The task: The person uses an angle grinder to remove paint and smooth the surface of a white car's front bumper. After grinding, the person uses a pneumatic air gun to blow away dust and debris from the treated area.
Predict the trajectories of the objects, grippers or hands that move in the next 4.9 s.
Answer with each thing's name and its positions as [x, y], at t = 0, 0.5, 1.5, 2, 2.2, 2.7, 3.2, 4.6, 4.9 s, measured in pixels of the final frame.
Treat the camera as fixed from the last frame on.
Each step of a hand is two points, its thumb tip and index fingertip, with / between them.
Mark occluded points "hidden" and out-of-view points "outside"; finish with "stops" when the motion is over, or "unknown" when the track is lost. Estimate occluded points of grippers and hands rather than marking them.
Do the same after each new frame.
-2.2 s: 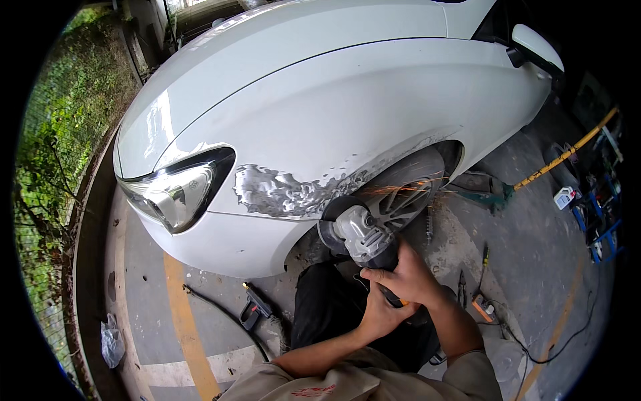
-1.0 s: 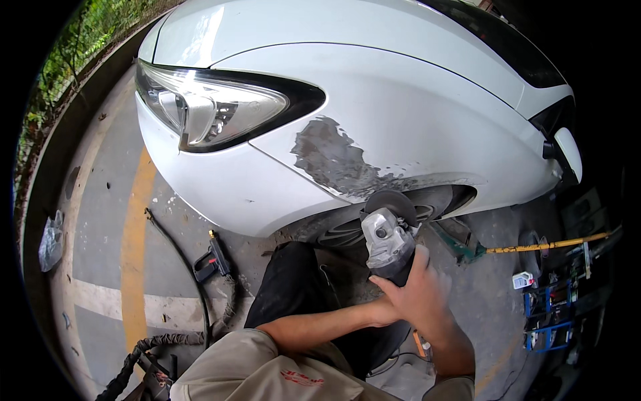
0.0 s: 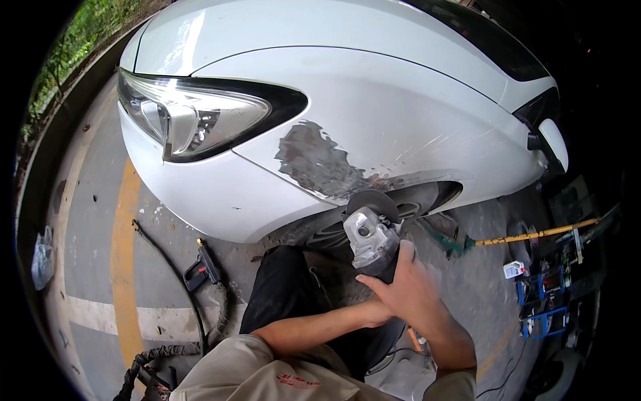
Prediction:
angle grinder: [376, 251] [363, 256] [361, 253] [358, 254] [359, 258] [341, 258] [332, 254] [335, 245] [343, 244]
left hand: [412, 311]/[421, 295] [385, 324]/[381, 296] [383, 321]/[384, 294] [375, 320]/[372, 290] [369, 325]/[346, 292] [343, 325]/[313, 290] [336, 324]/[311, 285] [332, 308]/[332, 279] [340, 303]/[336, 272]
right hand: [364, 280]/[403, 251] [357, 284]/[382, 264] [351, 280]/[383, 261] [355, 280]/[375, 257] [380, 284]/[360, 264] [375, 266]/[327, 266] [366, 267]/[331, 259] [338, 274]/[353, 246] [349, 272]/[358, 245]

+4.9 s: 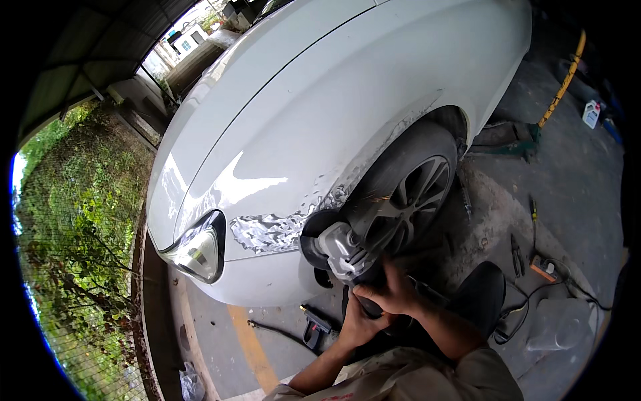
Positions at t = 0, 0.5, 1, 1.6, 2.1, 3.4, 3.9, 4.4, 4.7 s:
angle grinder: [354, 264] [364, 256] [362, 251] [369, 244] [370, 242] [393, 211] [377, 239] [391, 230] [392, 222]
left hand: [392, 312]/[376, 285] [407, 306]/[395, 277] [410, 307]/[380, 275] [407, 301]/[375, 270] [405, 298]/[378, 261] [423, 277]/[390, 248] [423, 284]/[392, 256] [441, 283]/[403, 252] [448, 283]/[400, 245]
right hand: [353, 292]/[363, 259] [361, 284]/[372, 245] [368, 277]/[370, 248] [376, 264]/[369, 242] [373, 265]/[376, 234] [389, 240]/[390, 219] [380, 263]/[388, 226] [397, 249]/[400, 225] [403, 241]/[403, 219]

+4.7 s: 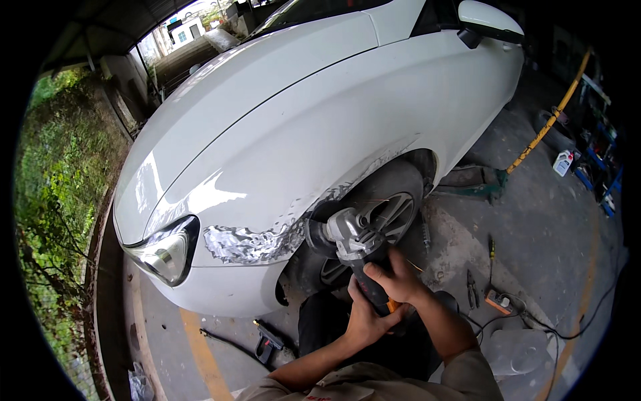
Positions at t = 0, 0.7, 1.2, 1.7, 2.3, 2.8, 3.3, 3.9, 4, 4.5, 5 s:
angle grinder: [359, 249] [373, 239] [349, 263] [358, 259] [369, 227] [352, 237] [345, 243] [363, 230] [364, 225] [310, 275] [345, 236]
left hand: [406, 308]/[363, 271] [422, 300]/[388, 274] [400, 310]/[365, 282] [407, 314]/[395, 283] [387, 290]/[353, 253] [383, 285]/[348, 251] [383, 288]/[344, 259] [394, 280]/[357, 244] [391, 278]/[357, 243] [353, 310]/[312, 285] [373, 284]/[340, 252]
right hand: [367, 267]/[368, 248] [371, 262]/[377, 237] [353, 287]/[361, 256] [354, 289]/[374, 249] [369, 248]/[369, 235] [360, 254]/[362, 229] [357, 263]/[362, 237] [372, 250]/[374, 219] [372, 243]/[376, 218] [327, 297]/[326, 264] [355, 259]/[355, 232]

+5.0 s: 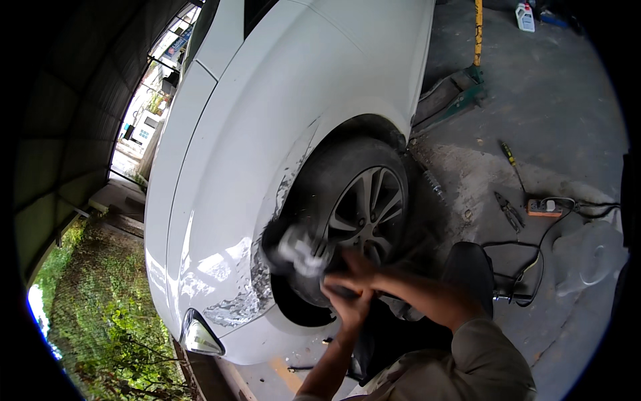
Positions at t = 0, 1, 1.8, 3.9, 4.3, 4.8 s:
angle grinder: [314, 258] [309, 311] [304, 312] [487, 208] [507, 168] [452, 219]
left hand: [371, 283]/[325, 269] [370, 319]/[353, 308] [383, 314]/[357, 301] [478, 330]/[474, 293] [405, 339]/[401, 330] [371, 383]/[368, 379]
right hand: [325, 279]/[320, 250] [325, 338]/[318, 303] [326, 335]/[322, 296] [483, 227]/[502, 198] [505, 181]/[509, 169] [455, 233]/[456, 221]

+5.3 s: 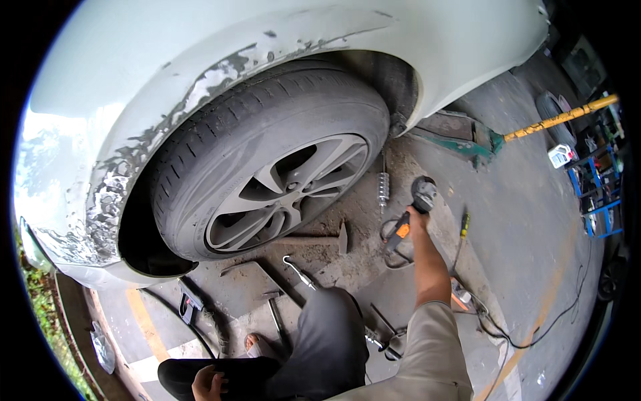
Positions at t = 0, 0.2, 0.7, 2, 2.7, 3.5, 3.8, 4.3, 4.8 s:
black gun tool with brass tip: [190, 300] [190, 300] [190, 300] [190, 300] [190, 300] [213, 288] [232, 300] [261, 300] outside
black hose with metal clamp end: [144, 290] [144, 290] [144, 290] [144, 290] [144, 290] [144, 290] [167, 307] [95, 334] [82, 279]
left hand: [214, 374]/[213, 366] [217, 380]/[214, 371] [220, 386]/[215, 375] [245, 313]/[245, 305] [186, 320]/[181, 326] [183, 317]/[186, 326] [182, 310]/[181, 316] [91, 338]/[90, 326] [67, 324]/[87, 317]
right hand: [407, 205]/[415, 205] [404, 205]/[411, 206] [352, 271]/[352, 270] [452, 355]/[470, 359] [432, 274]/[438, 269] [210, 292]/[224, 298] [236, 307]/[239, 306] [286, 298]/[275, 295] [323, 391]/[320, 390]

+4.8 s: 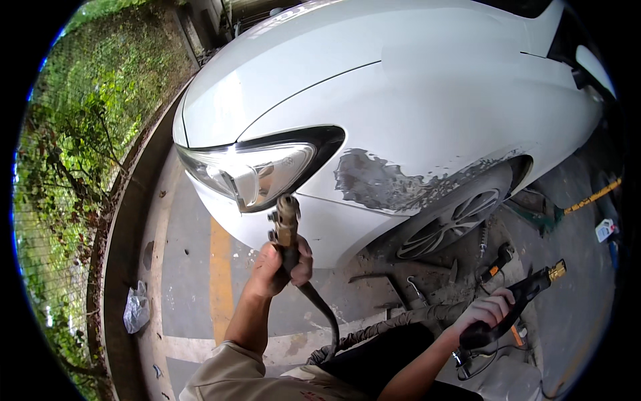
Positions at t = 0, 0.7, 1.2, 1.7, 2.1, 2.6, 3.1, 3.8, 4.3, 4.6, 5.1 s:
black gun tool with brass tip: [511, 301] [453, 350] [448, 335] [432, 355] [435, 361] [463, 363] [444, 342] [424, 338] [397, 268] [392, 260] [396, 261]
black hose with metal clamp end: [286, 223] [218, 211] [245, 213] [348, 233] [459, 241] [489, 196] [479, 184] [481, 185] [483, 185] [486, 186] [477, 180]
left hand: [267, 253]/[303, 256] [207, 235]/[246, 229] [219, 242]/[271, 225] [333, 236]/[336, 241] [434, 240]/[429, 248] [487, 203]/[478, 207] [480, 195]/[474, 196] [484, 195]/[474, 199] [487, 195]/[476, 194] [490, 197]/[478, 192] [480, 192]/[473, 194]
right hand: [508, 312]/[509, 308] [451, 353]/[445, 350] [449, 334]/[441, 331] [430, 361]/[420, 347] [431, 364]/[420, 357] [453, 367]/[445, 366] [441, 359]/[431, 350] [430, 352]/[419, 347] [402, 283]/[398, 281] [396, 273]/[394, 275] [388, 269]/[381, 273]

